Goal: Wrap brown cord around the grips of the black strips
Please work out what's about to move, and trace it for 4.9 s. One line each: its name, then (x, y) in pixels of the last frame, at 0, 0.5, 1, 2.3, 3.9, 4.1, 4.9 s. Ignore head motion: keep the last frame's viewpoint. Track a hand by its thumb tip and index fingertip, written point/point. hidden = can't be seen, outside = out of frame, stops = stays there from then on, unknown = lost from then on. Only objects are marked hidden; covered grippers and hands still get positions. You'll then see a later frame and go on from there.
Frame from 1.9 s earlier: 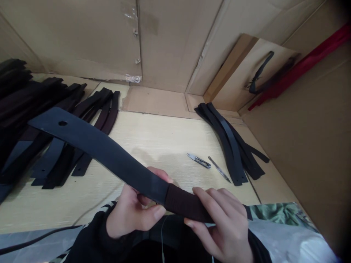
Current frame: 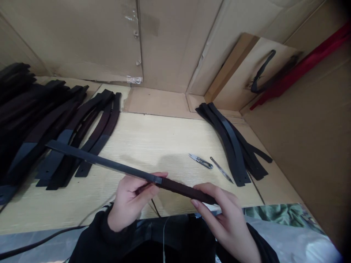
curved black strip with brown-wrapped grip: (152, 179) (157, 169) (157, 173) (150, 175) (158, 172) (141, 201) (135, 191)
left hand: (160, 182)/(167, 174) (162, 187)/(169, 175) (161, 189)/(161, 184) (154, 185)/(156, 178) (149, 181)/(147, 189) (148, 190)/(150, 187) (144, 204)/(146, 184)
right hand: (197, 200)/(194, 193) (185, 210)/(182, 189) (175, 214)/(174, 206) (188, 239)/(179, 204) (184, 232)/(169, 218) (184, 240)/(175, 206) (175, 230)/(173, 200)

